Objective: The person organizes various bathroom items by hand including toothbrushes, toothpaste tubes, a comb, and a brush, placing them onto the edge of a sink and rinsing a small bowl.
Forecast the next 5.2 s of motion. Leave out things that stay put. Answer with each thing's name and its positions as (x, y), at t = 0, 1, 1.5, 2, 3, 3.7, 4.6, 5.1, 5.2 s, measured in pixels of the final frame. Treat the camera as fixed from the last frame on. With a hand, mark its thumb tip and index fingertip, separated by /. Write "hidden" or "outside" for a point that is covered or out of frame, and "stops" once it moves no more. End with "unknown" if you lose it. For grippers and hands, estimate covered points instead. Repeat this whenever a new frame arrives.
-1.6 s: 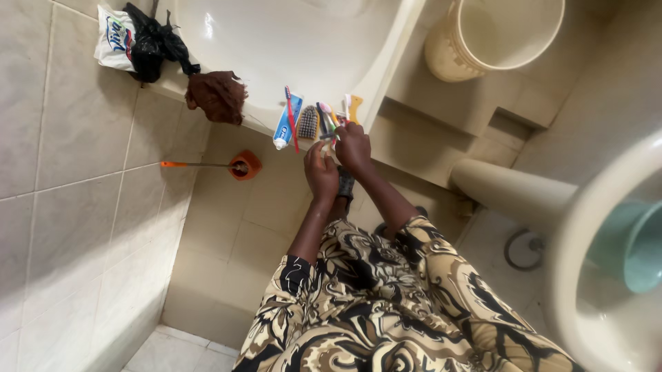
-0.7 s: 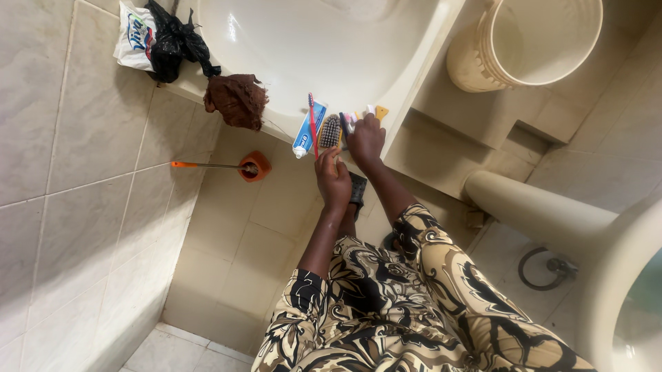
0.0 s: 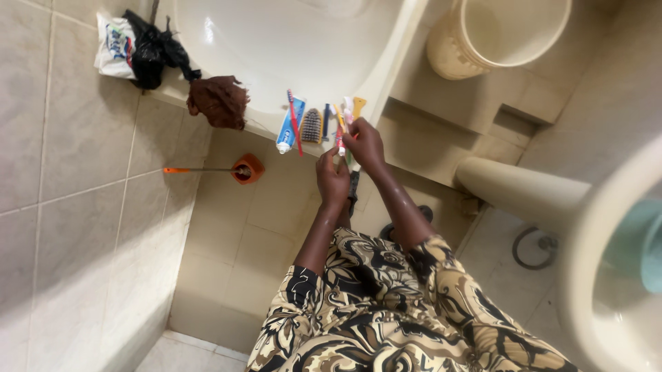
green and white toothbrush with pink head: (349, 129) outside outside outside hidden hidden hidden outside outside
red and white toothbrush with pink head: (346, 122) (346, 122) (346, 122) (346, 122) (346, 122) (352, 122) (470, 193) outside outside
left hand: (344, 160)/(338, 149) outside outside outside (415, 193)/(407, 174) (332, 156)/(323, 139) (484, 202)/(476, 202) outside outside
right hand: (346, 137)/(353, 135) outside outside outside (419, 187)/(414, 182) (352, 133)/(359, 132) (471, 208)/(480, 208) outside outside

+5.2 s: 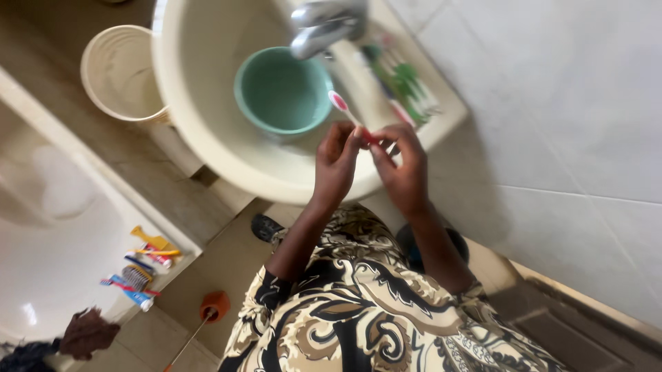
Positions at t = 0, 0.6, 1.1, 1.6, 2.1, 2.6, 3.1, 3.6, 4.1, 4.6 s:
red and white toothbrush with pink head: (362, 131) (413, 65) stops
red toothbrush with blue bristles: (130, 288) (130, 288) (130, 288) (130, 288) (130, 288) (130, 288) (118, 286) (116, 292) (69, 300) (200, 201)
left hand: (359, 131)/(362, 133) (418, 96)/(415, 87) (413, 95)/(410, 87) (364, 129)/(365, 116) (161, 260)/(154, 254) (124, 317)/(123, 315) (156, 296)/(154, 300) (152, 296)/(151, 294) (111, 325)/(106, 321) (199, 224)/(195, 213)
right hand: (374, 149)/(377, 137) (425, 78)/(427, 66) (422, 72)/(423, 60) (377, 138)/(368, 123) (169, 255)/(146, 264) (110, 311)/(103, 314) (130, 298)/(118, 300) (125, 301)/(113, 301) (69, 331)/(70, 319) (216, 226)/(216, 215)

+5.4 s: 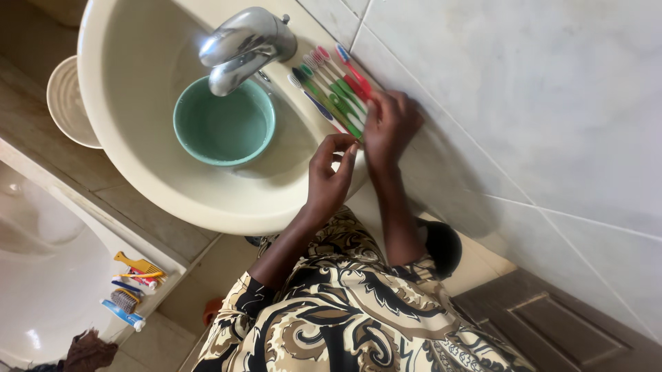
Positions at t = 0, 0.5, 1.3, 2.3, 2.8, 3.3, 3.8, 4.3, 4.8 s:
red toothbrush with blue bristles: (358, 76) (349, 65) (344, 59) (353, 68) (351, 67) (351, 67) (345, 65) (345, 77) (345, 77)
left hand: (355, 147)/(355, 140) (334, 136)/(334, 132) (332, 134)/(328, 109) (331, 108)/(343, 83) (332, 108)/(342, 84) (334, 109)/(341, 84) (330, 107)/(341, 81) (333, 122)/(341, 96) (161, 254)/(147, 237)
right hand: (372, 101)/(374, 95) (370, 97)/(364, 80) (363, 98)/(354, 70) (363, 113)/(362, 90) (358, 117)/(357, 95) (359, 120)/(354, 105) (350, 110)/(354, 69) (353, 115)/(356, 87) (169, 253)/(146, 249)

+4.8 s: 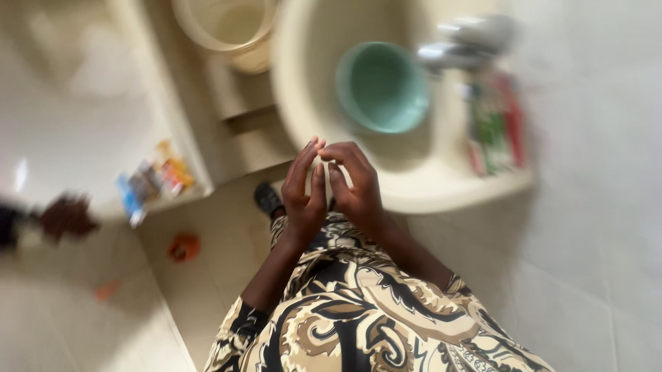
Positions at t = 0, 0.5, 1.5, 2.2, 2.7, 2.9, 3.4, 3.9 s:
yellow toothbrush: (176, 175) (176, 175) (156, 174) (409, 162) (526, 140) (522, 129) (525, 122) (519, 126)
left hand: (319, 167)/(320, 145) (158, 199)/(149, 189) (116, 196)/(117, 189) (408, 162)/(408, 163) (516, 152)/(517, 140) (515, 147)/(517, 137) (505, 133)/(510, 127) (468, 143)/(470, 132)
right hand: (334, 170)/(325, 155) (160, 184)/(153, 180) (147, 179)/(157, 179) (406, 187)/(421, 179) (535, 159)/(549, 157) (538, 149)/(542, 150) (530, 159)/(546, 143) (549, 175)/(551, 161)

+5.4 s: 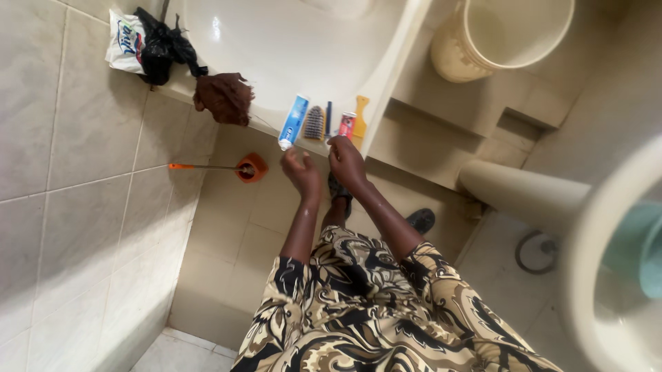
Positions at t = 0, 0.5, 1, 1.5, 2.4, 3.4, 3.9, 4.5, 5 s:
blue toothpaste tube: (294, 121) (294, 123) (375, 137) outside outside outside stops
yellow comb: (359, 119) (359, 119) (359, 119) (359, 119) (359, 119) (359, 119) (359, 119) (359, 128) (371, 131)
left hand: (308, 153)/(300, 149) (282, 142)/(286, 143) (331, 144)/(328, 135) outside outside outside (377, 102)/(372, 94) (342, 154)/(344, 144) (351, 157)/(347, 143)
right hand: (333, 150)/(332, 142) (315, 127)/(314, 118) (415, 129)/(409, 129) outside outside outside (393, 94)/(390, 86) (352, 140)/(370, 135) (366, 142)/(375, 141)

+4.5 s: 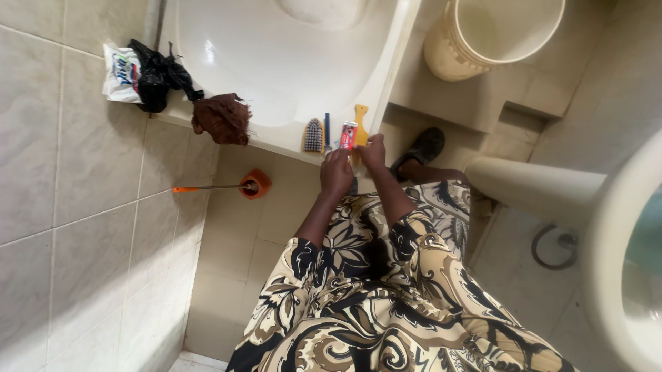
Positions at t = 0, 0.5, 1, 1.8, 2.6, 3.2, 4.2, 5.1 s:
yellow comb: (360, 132) (373, 134) (370, 135) (444, 115) outside outside outside hidden
small red toothpaste tube: (348, 137) (348, 135) (352, 127) (376, 116) hidden hidden hidden (351, 129)
left hand: (345, 160)/(347, 150) (356, 163)/(350, 148) (355, 155)/(349, 141) (425, 113)/(425, 109) outside outside outside (357, 144)/(354, 138)
right hand: (354, 145)/(372, 138) (368, 146)/(378, 144) (371, 146)/(378, 143) (464, 132)/(455, 123) outside outside outside (397, 132)/(396, 126)

